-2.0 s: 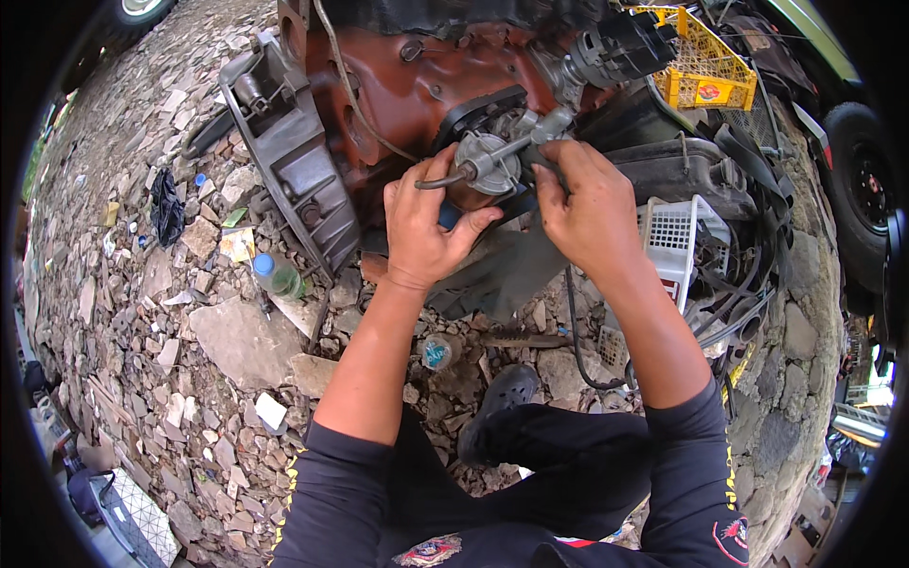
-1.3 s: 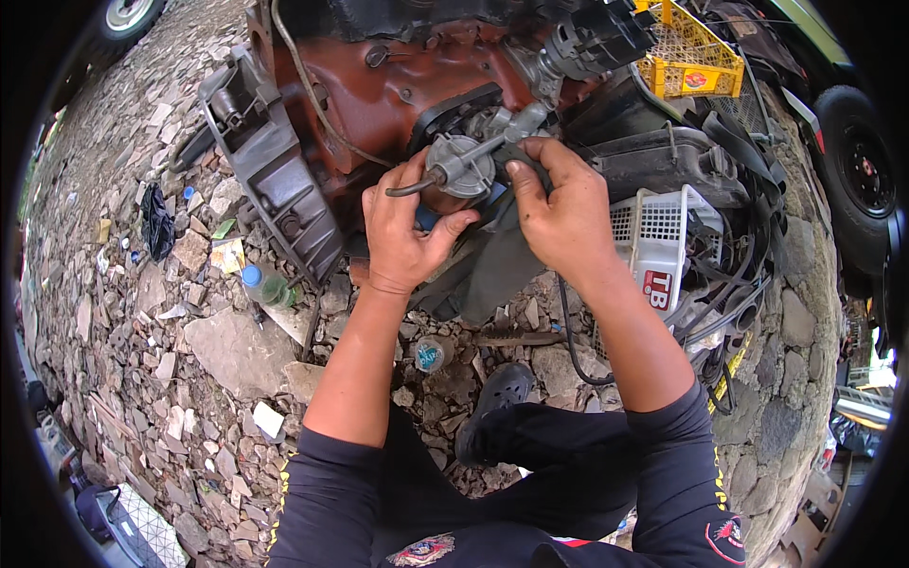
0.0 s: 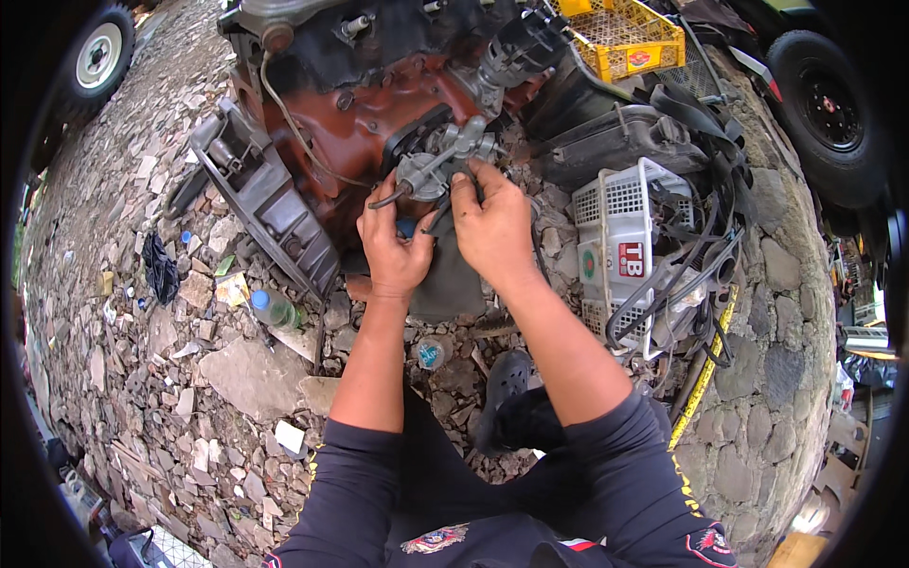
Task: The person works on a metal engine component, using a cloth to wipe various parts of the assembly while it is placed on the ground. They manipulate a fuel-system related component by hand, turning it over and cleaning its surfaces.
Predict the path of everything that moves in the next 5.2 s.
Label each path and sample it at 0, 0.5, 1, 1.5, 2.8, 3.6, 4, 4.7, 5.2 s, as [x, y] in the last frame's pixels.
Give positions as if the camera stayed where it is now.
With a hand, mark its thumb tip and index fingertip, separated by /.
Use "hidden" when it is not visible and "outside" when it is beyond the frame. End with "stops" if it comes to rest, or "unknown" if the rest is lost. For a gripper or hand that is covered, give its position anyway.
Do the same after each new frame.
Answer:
dark grey cloth rag: [452, 277] [448, 289] [481, 289] [494, 259] [460, 233] [450, 236] [452, 230] [454, 212] [452, 231]
left hand: [440, 216]/[394, 174] [435, 217]/[390, 179] [413, 217]/[386, 204] [407, 226]/[378, 203] [425, 240]/[399, 217] [434, 233]/[387, 219] [435, 234]/[390, 222] [438, 238]/[391, 207] [435, 237]/[389, 210]
right hand: [461, 180]/[463, 170] [465, 190]/[466, 179] [438, 188]/[432, 171] [441, 160]/[426, 149] [457, 152]/[440, 151] [439, 159]/[421, 152] [434, 162]/[418, 158] [422, 137]/[398, 146] [426, 163]/[416, 159]

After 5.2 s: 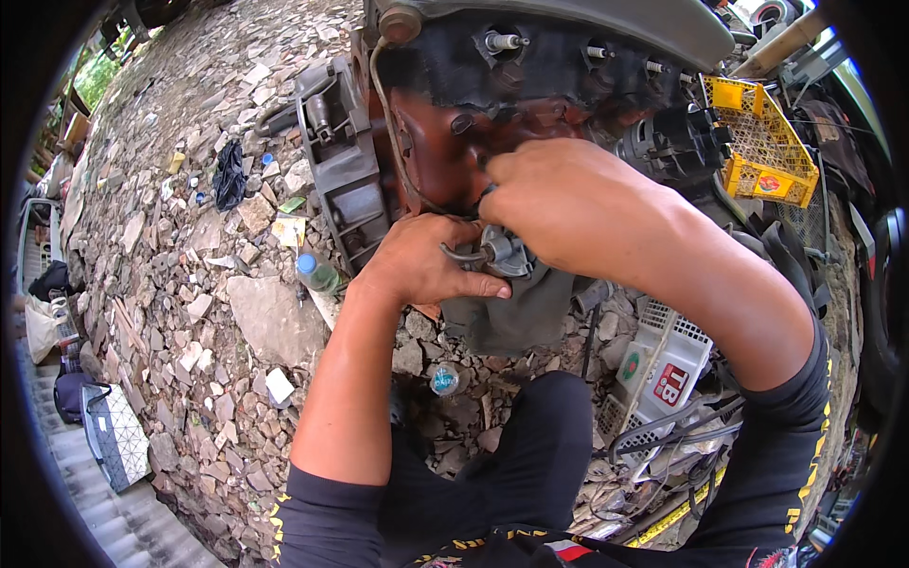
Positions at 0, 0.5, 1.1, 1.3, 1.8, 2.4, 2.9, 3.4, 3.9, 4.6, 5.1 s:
dark grey cloth rag: [517, 310] [513, 304] [519, 301] [522, 299] [515, 312] [509, 306] [516, 292] [526, 280] [524, 275] [507, 294] [494, 307]
left hand: [500, 296]/[467, 243] [502, 302]/[471, 249] [500, 299]/[467, 251] [500, 300]/[458, 258] [503, 301]/[474, 253] [499, 296]/[473, 246] [504, 306]/[482, 254] [504, 314]/[487, 250] [503, 309]/[487, 250] [510, 307]/[483, 250] [508, 300]/[482, 233]
right hand: [524, 227]/[515, 216] [522, 220]/[511, 214] [529, 222]/[509, 217] [527, 221]/[502, 213] [515, 241]/[511, 230] [519, 218]/[506, 214] [540, 227]/[516, 213] [547, 229]/[514, 208] [541, 236]/[507, 224] [541, 220]/[505, 209] [546, 266]/[527, 234]

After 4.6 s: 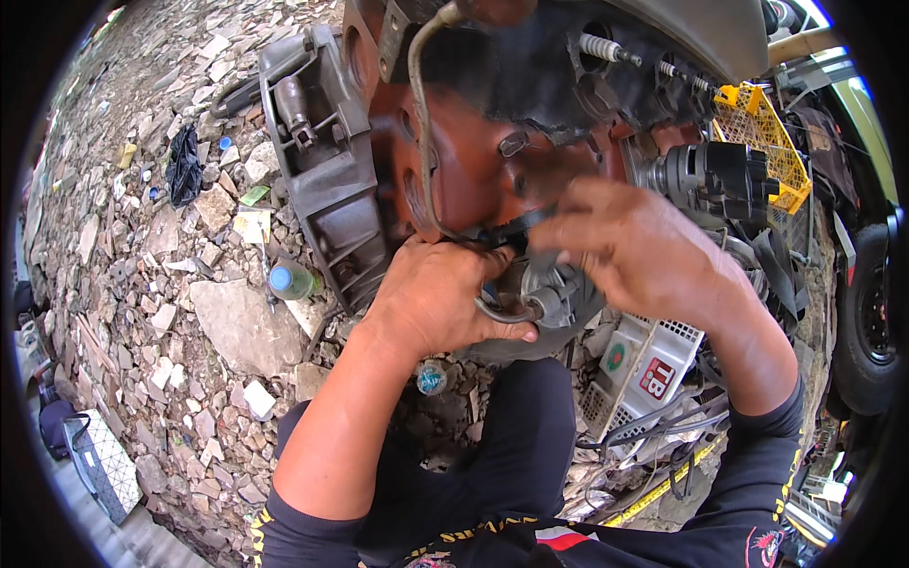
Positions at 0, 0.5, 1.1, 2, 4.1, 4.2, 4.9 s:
dark grey cloth rag: [540, 341] [524, 354] [521, 368] [522, 370] [559, 336] [561, 344] [556, 348]
left hand: [527, 338]/[492, 268] [524, 328]/[492, 248] [519, 316]/[468, 233] [518, 320]/[460, 240] [512, 319]/[465, 254] [514, 321]/[469, 255] [519, 323]/[467, 244]
right hand: [578, 255]/[539, 241] [582, 309]/[565, 273] [570, 284]/[566, 258] [556, 313]/[566, 282] [628, 263]/[606, 243] [628, 270]/[606, 249] [606, 282]/[603, 240]

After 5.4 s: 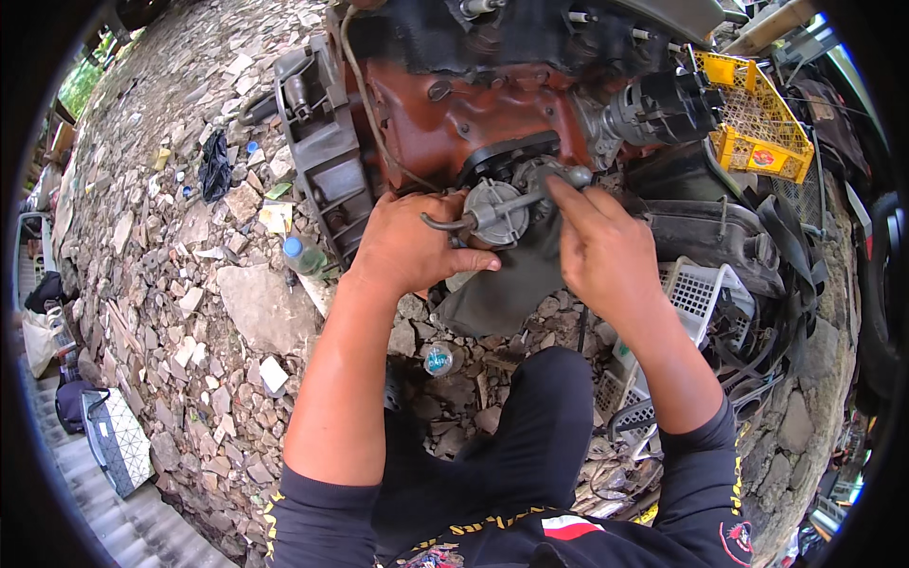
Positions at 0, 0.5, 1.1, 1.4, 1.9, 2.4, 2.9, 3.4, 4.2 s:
dark grey cloth rag: [511, 281] [538, 286] [538, 297] [526, 283] [568, 291] [571, 284] [566, 281] [577, 279] [583, 274]
left hand: [496, 271]/[465, 207] [491, 268]/[456, 209] [483, 264]/[450, 220] [481, 258]/[455, 215] [479, 258]/[453, 215] [462, 240]/[426, 194] [487, 255]/[454, 212] [486, 254]/[451, 208] [480, 246]/[446, 204]
right hand: [573, 223]/[557, 180] [603, 252]/[602, 221] [580, 263]/[581, 238] [558, 245]/[567, 221] [621, 255]/[622, 236] [613, 202]/[612, 186] [608, 203]/[607, 183] [624, 202]/[618, 194] [628, 204]/[613, 195]

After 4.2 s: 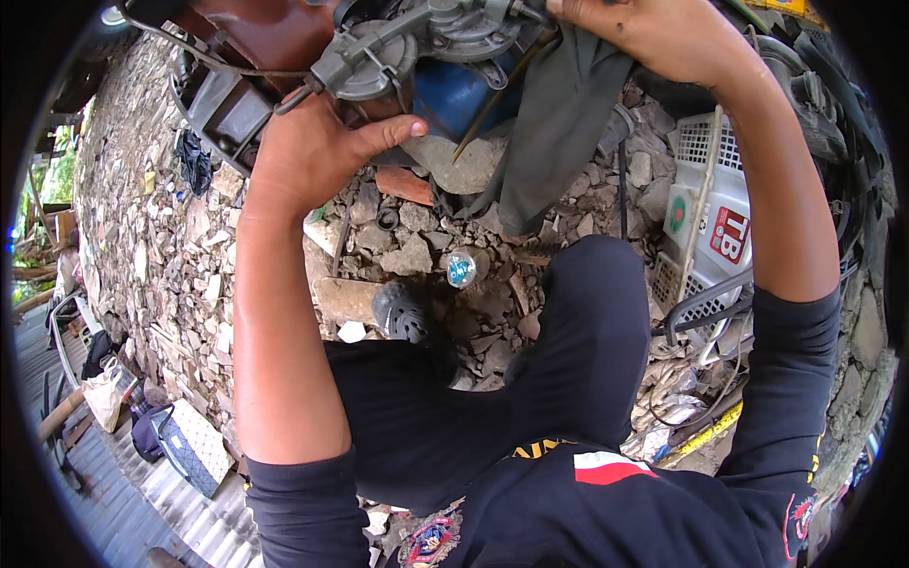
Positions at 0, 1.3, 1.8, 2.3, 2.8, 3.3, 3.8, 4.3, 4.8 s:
dark grey cloth rag: [557, 121] [561, 142] [552, 140] [563, 138] [568, 121] [564, 124] [568, 125] [563, 132] [557, 129]
left hand: [410, 127]/[364, 98] [398, 145]/[362, 136] [397, 150]/[354, 120] [399, 156]/[356, 123] [391, 160]/[352, 124] [392, 159]/[356, 116] [405, 156]/[363, 110] [404, 152]/[363, 114] [403, 151]/[361, 102]
right hand: [579, 5]/[561, 7] [523, 12]/outside [517, 33]/[497, 23] [511, 21]/[481, 6] [520, 8]/[484, 1] [510, 15]/[475, 5] [527, 21]/[495, 13] [506, 16]/[477, 5] [518, 14]/[490, 0]

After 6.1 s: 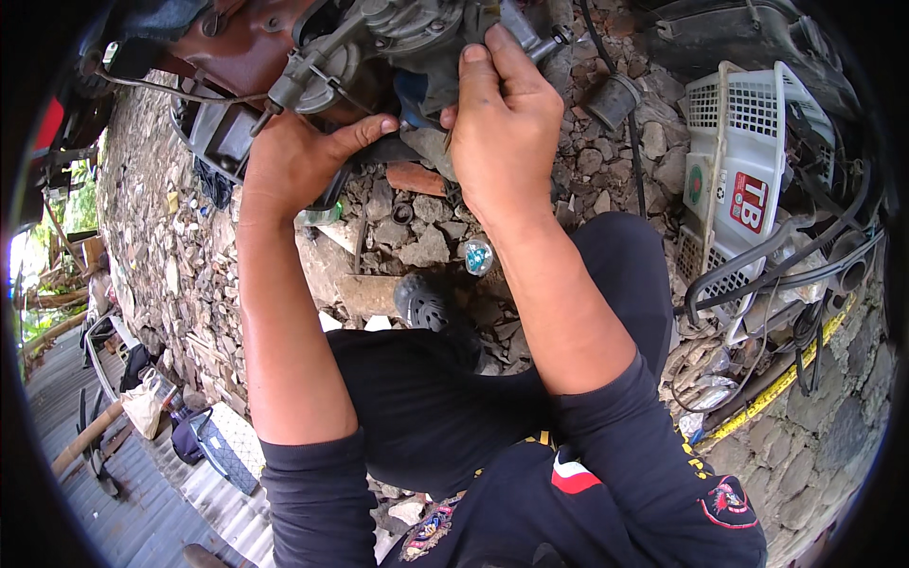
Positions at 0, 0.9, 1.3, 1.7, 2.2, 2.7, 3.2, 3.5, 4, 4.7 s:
dark grey cloth rag: [438, 82] [516, 154] [484, 177] [489, 166] [500, 169] [498, 170] [497, 175] [493, 179] [494, 174] [523, 141]
left hand: [384, 130]/[342, 118] [459, 121]/[457, 131] [465, 132]/[459, 147] [466, 118]/[466, 128] [462, 124]/[455, 136] [460, 129]/[452, 143] [456, 128]/[446, 136] [448, 134]/[439, 139] [444, 127]/[442, 136] [473, 59]/[490, 82]
right hand: [467, 54]/[457, 54] [524, 114]/[503, 103] [486, 159]/[471, 142] [500, 136]/[480, 124] [543, 34]/[546, 32] [528, 49]/[530, 31] [534, 61]/[541, 53] [582, 125]/[588, 117] [546, 183]/[533, 159] [546, 122]/[524, 105]

